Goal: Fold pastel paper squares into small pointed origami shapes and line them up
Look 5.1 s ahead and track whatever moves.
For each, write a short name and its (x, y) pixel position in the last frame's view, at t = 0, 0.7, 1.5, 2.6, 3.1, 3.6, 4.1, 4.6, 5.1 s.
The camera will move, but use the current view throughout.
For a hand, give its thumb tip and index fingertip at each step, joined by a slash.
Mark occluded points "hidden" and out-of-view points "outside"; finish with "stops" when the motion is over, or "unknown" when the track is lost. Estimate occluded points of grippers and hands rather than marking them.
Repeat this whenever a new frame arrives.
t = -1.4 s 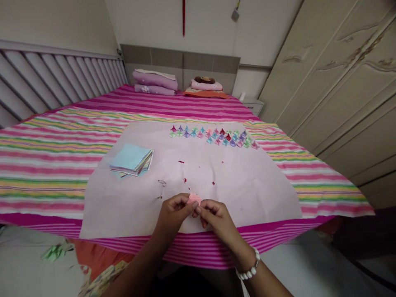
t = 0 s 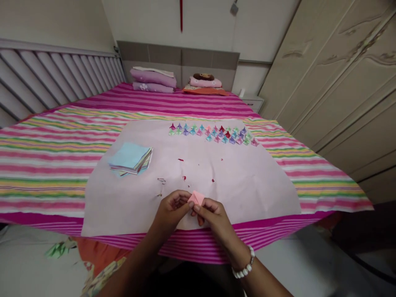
pink origami paper: (196, 199) (197, 207) (196, 206) (198, 204) (199, 201) (198, 203) (199, 198) (199, 200) (200, 202)
left hand: (195, 203)/(193, 201) (198, 206)/(194, 208) (198, 207)/(194, 208) (197, 205)/(193, 207) (197, 204)/(191, 187) (194, 198)/(194, 209) (195, 204)/(200, 197) (196, 205)/(200, 197) (194, 204)/(197, 206)
right hand: (194, 205)/(194, 213) (198, 208)/(198, 205) (198, 209)/(198, 206) (202, 206)/(200, 201) (198, 207)/(202, 211) (199, 204)/(200, 210) (199, 202)/(199, 202) (200, 206)/(201, 205) (198, 206)/(202, 203)

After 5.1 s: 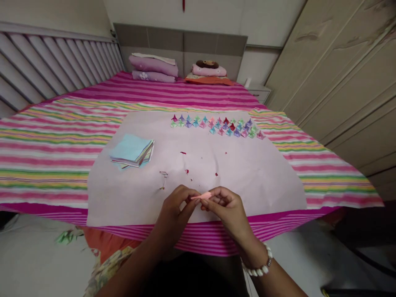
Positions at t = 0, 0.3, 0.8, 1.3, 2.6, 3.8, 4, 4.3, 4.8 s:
pink origami paper: (204, 196) (203, 197) (207, 197) (210, 205) (207, 180) (201, 168) stops
left hand: (198, 199)/(201, 201) (197, 199)/(200, 203) (200, 200)/(202, 202) (204, 198)/(196, 211) (201, 185)/(201, 182) (197, 172)/(198, 172) (195, 172)/(195, 172) (193, 175)/(199, 172) (197, 174)/(201, 172)
right hand: (202, 201)/(206, 198) (200, 201)/(203, 199) (203, 199)/(206, 201) (206, 195)/(206, 202) (211, 178)/(209, 179) (203, 171)/(201, 173) (206, 173)/(203, 173) stops

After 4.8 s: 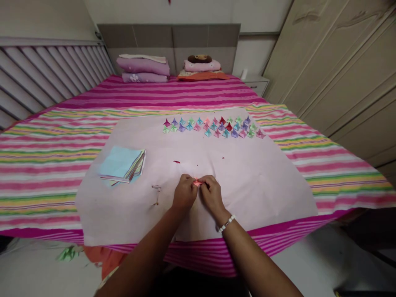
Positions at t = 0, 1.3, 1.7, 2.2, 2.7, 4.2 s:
pink origami paper: (197, 183) (202, 141) (199, 133) stops
left hand: (193, 184)/(198, 182) (181, 173)/(182, 165) (181, 175)/(183, 167) (182, 174)/(184, 167) (142, 169)/(144, 163) (131, 175)/(123, 165)
right hand: (203, 184)/(198, 183) (207, 144)/(203, 146) (203, 137)/(199, 140) (196, 141)/(195, 137) (189, 182)/(186, 181) (189, 181)/(184, 182)

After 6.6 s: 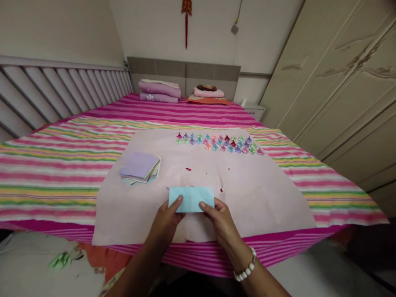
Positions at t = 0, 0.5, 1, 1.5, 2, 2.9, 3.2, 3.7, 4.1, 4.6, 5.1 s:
light blue paper square: (191, 199) (195, 204) (191, 204) (191, 200) (201, 209) (206, 218) (204, 219) (201, 217) (201, 217) (204, 217) (202, 223)
left hand: (184, 196)/(187, 197) (197, 202)/(200, 200) (195, 206)/(199, 200) (200, 212)/(202, 208) (197, 210)/(182, 208) (199, 214)/(199, 215) (198, 211)/(196, 218) (198, 210)/(196, 223) (196, 210)/(194, 219) (199, 212)/(198, 210) (198, 220)/(202, 210)
right hand: (200, 202)/(203, 205) (206, 204)/(207, 207) (210, 221)/(200, 216) (204, 213)/(207, 216) (202, 215)/(202, 211) (204, 210)/(206, 199) (211, 199)/(211, 208) (208, 206)/(205, 206) (208, 209)/(206, 202) (202, 214)/(202, 211) (204, 215)/(197, 210)

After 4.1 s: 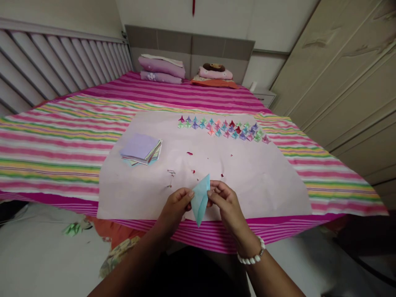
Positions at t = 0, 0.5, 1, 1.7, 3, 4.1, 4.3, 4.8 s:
light blue paper square: (200, 198) (203, 198) (200, 203) (191, 197) (200, 187) (201, 190) stops
left hand: (195, 191)/(194, 200) (198, 194)/(198, 192) (197, 201)/(201, 192) (196, 198)/(198, 190) (197, 187)/(193, 195) (196, 195)/(193, 179) (199, 198)/(195, 185) (200, 197)/(199, 192)
right hand: (207, 191)/(206, 184) (201, 195)/(201, 193) (203, 196)/(197, 191) (201, 201)/(191, 195) (205, 198)/(207, 177) (204, 196)/(206, 197) stops

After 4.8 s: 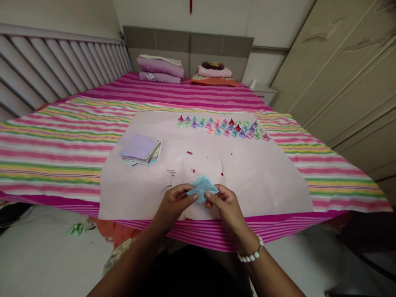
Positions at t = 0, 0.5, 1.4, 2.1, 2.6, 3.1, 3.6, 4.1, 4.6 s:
light blue paper square: (202, 189) (200, 188) (199, 194) (200, 192) (202, 193) (202, 193) (203, 186) (206, 198) (205, 192)
left hand: (199, 196)/(199, 191) (198, 194)/(196, 192) (199, 199)/(197, 183) (192, 181)/(197, 190) (203, 195)/(197, 193) (204, 195)/(200, 193) (205, 195)/(202, 183) (200, 199)/(204, 193) (196, 186)/(203, 192)
right hand: (205, 193)/(206, 194) (206, 195)/(207, 183) (207, 200)/(203, 198) (211, 199)/(203, 199) (205, 196)/(207, 196) (201, 197)/(207, 181) (205, 192)/(212, 177) (210, 204)/(209, 172) (209, 192)/(210, 190)

